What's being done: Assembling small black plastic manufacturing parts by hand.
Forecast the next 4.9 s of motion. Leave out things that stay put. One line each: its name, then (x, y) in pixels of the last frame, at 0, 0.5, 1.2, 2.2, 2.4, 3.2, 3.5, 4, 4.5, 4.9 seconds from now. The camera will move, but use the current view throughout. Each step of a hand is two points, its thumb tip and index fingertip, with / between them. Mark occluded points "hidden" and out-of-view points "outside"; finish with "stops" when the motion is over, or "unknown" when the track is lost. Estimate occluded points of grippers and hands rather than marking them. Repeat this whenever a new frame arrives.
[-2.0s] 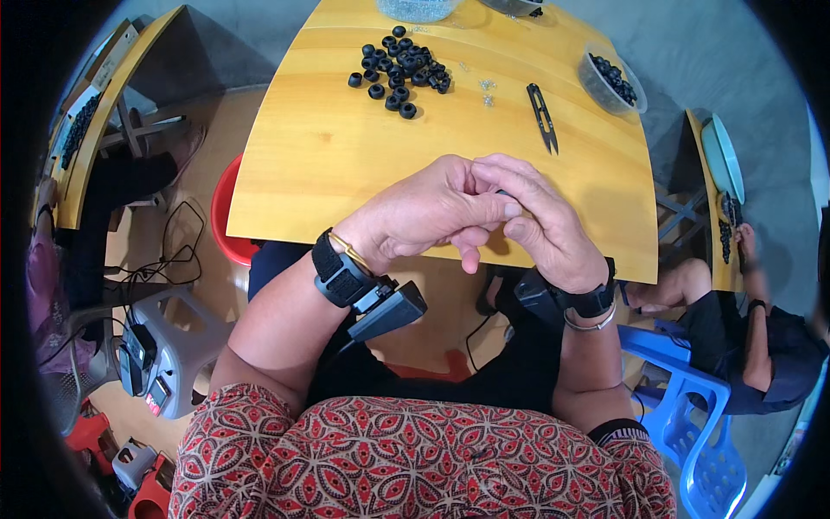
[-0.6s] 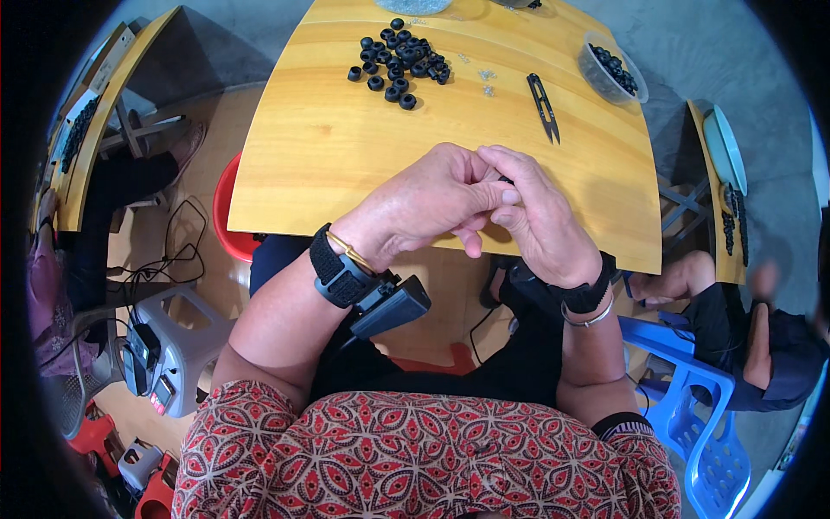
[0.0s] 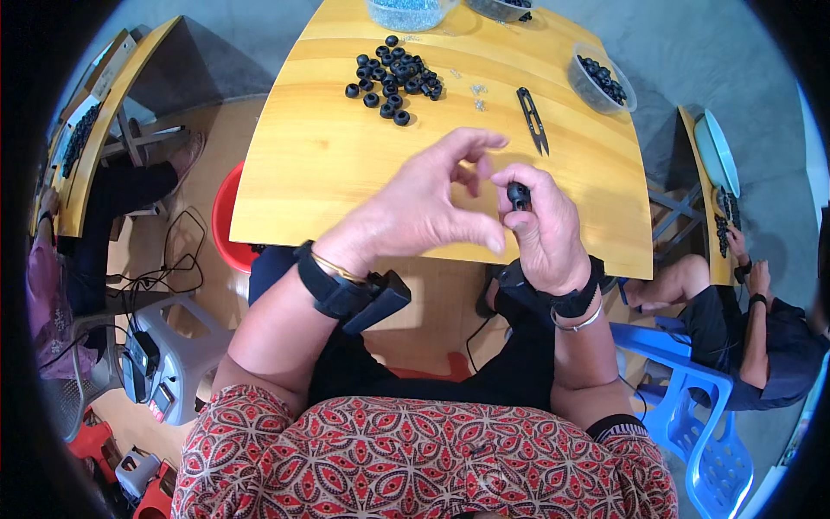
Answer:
black round plastic shell: (517, 192) (510, 216) (521, 208) (511, 206) (509, 214) (513, 205) (523, 199) (507, 182) (511, 189) (507, 191)
small black plastic plunger: (521, 206) (513, 229) hidden (515, 221) (513, 228) hidden hidden hidden hidden (514, 200)
left hand: (504, 254)/(497, 150) (544, 295)/(540, 188) (514, 201)/(528, 217) (537, 299)/(541, 150) (549, 273)/(541, 192) (542, 235)/(533, 183) (503, 192)/(518, 208) (501, 186)/(509, 213) (494, 170)/(500, 203) (491, 174)/(507, 185)
right hand: (499, 215)/(502, 181) (490, 241)/(495, 214) (497, 231)/(500, 186) (489, 238)/(494, 198) (488, 239)/(493, 209) (491, 229)/(498, 199) (496, 216)/(506, 175) (490, 207)/(492, 164) (511, 210)/(495, 175) (499, 208)/(507, 170)

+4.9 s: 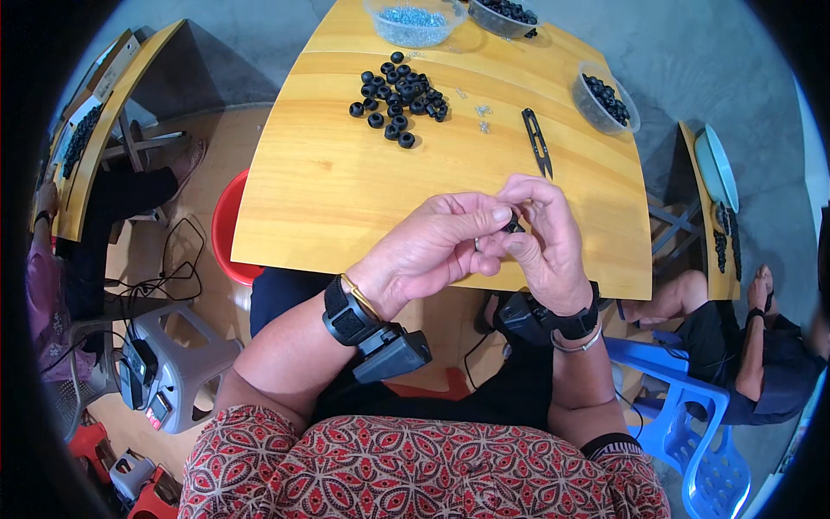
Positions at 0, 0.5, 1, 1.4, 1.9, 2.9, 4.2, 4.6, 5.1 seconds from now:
black round plastic shell: (511, 221) (505, 213) (501, 213) (497, 207) (497, 209) (496, 212) (488, 200) (492, 203) (494, 208)
small black plastic plunger: (517, 230) (519, 216) (517, 215) (524, 211) hidden hidden (509, 207) hidden hidden
left hand: (495, 204)/(510, 214) (494, 212)/(513, 209) (493, 212)/(509, 209) (486, 208)/(503, 205) (492, 214)/(502, 206) (490, 214)/(500, 205) (469, 194)/(484, 195) (475, 198)/(486, 193) (482, 203)/(490, 202)
right hand: (502, 239)/(512, 200) (520, 226)/(528, 216) (515, 230)/(524, 211) (524, 223)/(532, 208) unknown

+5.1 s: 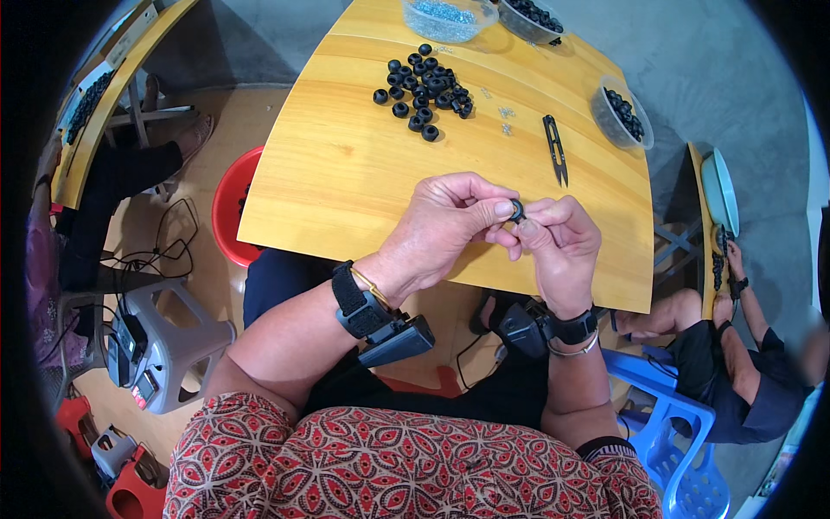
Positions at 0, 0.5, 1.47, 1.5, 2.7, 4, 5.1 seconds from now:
black round plastic shell: (515, 210) (514, 205) (516, 210) (517, 212) (531, 230) (531, 236) (525, 222)
small black plastic plunger: hidden hidden (516, 227) (517, 228) (532, 247) hidden hidden
left hand: (504, 204)/(511, 204) (506, 207)/(515, 203) (506, 208)/(512, 175) (507, 211)/(513, 177) (531, 328)/(527, 151) (545, 247)/(545, 201) (516, 214)/(521, 242)
right hand: (521, 226)/(532, 223) (517, 224)/(528, 223) (499, 251)/(512, 186) (497, 251)/(511, 187) (504, 263)/(512, 215) (495, 253)/(518, 229) (496, 249)/(507, 209)

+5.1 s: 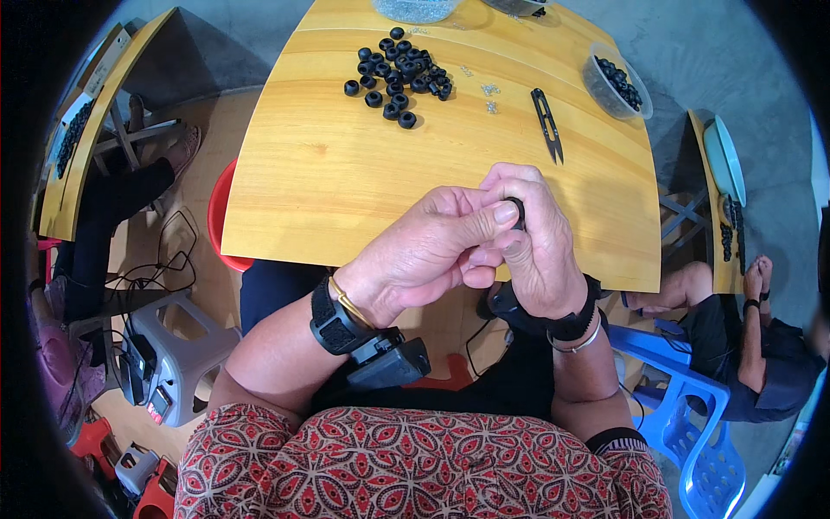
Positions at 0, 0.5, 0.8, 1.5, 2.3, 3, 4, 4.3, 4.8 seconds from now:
black round plastic shell: (515, 210) (518, 243) (511, 249) (522, 229) (511, 199) (517, 214) (607, 154) hidden hidden
small black plastic plunger: hidden (520, 260) hidden hidden (524, 194) (530, 211) hidden hidden hidden
left hand: (504, 203)/(512, 233) (560, 314)/(554, 189) (564, 268)/(549, 235) (543, 219)/(543, 203) (512, 209)/(519, 200) (509, 212)/(516, 215) (472, 187)/(487, 200) (468, 174)/(484, 187) (462, 182)/(478, 201)
right hand: (483, 243)/(495, 197) (476, 267)/(503, 233) (471, 270)/(494, 245) (500, 252)/(504, 222) (547, 199)/(531, 185) (532, 212)/(533, 204) (598, 165)/(602, 146) (636, 87)/(643, 79) (467, 78)/(461, 65)

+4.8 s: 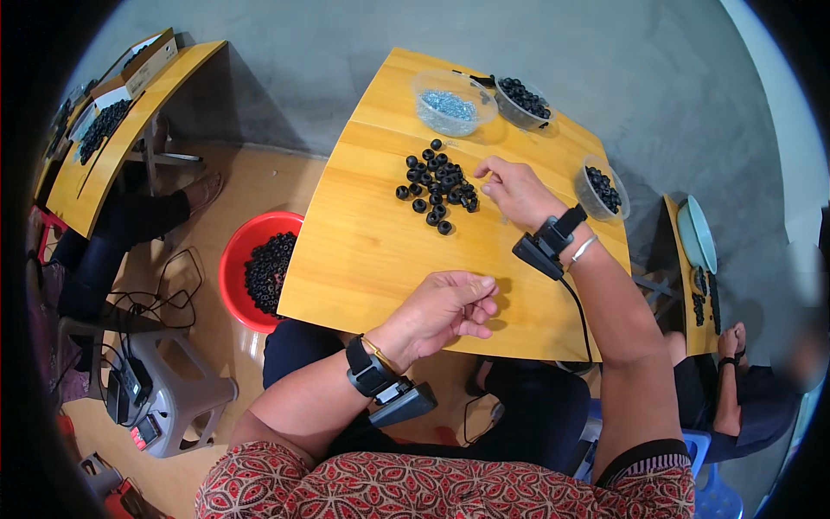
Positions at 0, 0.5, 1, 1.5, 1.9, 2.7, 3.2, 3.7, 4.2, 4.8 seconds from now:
black round plastic shell: hidden hidden hidden hidden hidden (489, 239) (507, 285) (514, 284) (514, 284) (512, 291)
small black plastic plunger: hidden (474, 212) (493, 232) stops
left hand: (484, 280)/(494, 294) (484, 279)/(495, 293) (484, 280)/(495, 294) (482, 281)/(495, 295) (483, 280)/(492, 294) (471, 275)/(488, 291) (496, 284)/(509, 275) (499, 279)/(518, 289) stops
right hand: (487, 191)/(483, 179) (476, 199)/(477, 196) (474, 203)/(475, 193) (516, 198)/(518, 196) (523, 243)/(525, 236) (489, 249)/(481, 236) (511, 294)/(502, 273) (530, 292)/(531, 265) (516, 292)/(521, 278) (529, 285)/(520, 279)

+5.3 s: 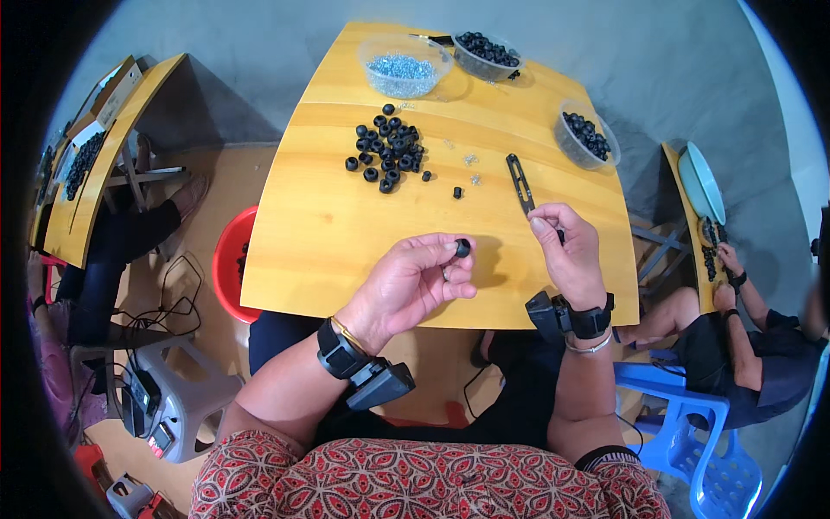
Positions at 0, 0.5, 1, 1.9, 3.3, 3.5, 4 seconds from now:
black round plastic shell: (462, 248) (455, 246) (446, 236) (453, 242) (452, 242) (453, 244) (475, 247)
small black plastic plunger: (560, 236) (534, 191) (510, 156) hidden (526, 220) (517, 213) (512, 225)
left hand: (448, 245)/(470, 248) (446, 245)/(461, 247) (439, 235)/(455, 238) (446, 242)/(462, 240) (442, 246)/(458, 243) (445, 245)/(459, 244) (464, 251)/(479, 245)
right hand: (536, 220)/(534, 215) (489, 178)/(488, 169) (506, 170)/(509, 158) (511, 201)/(514, 197) (533, 214)/(528, 192) (529, 208)/(517, 204) (524, 223)/(502, 214)

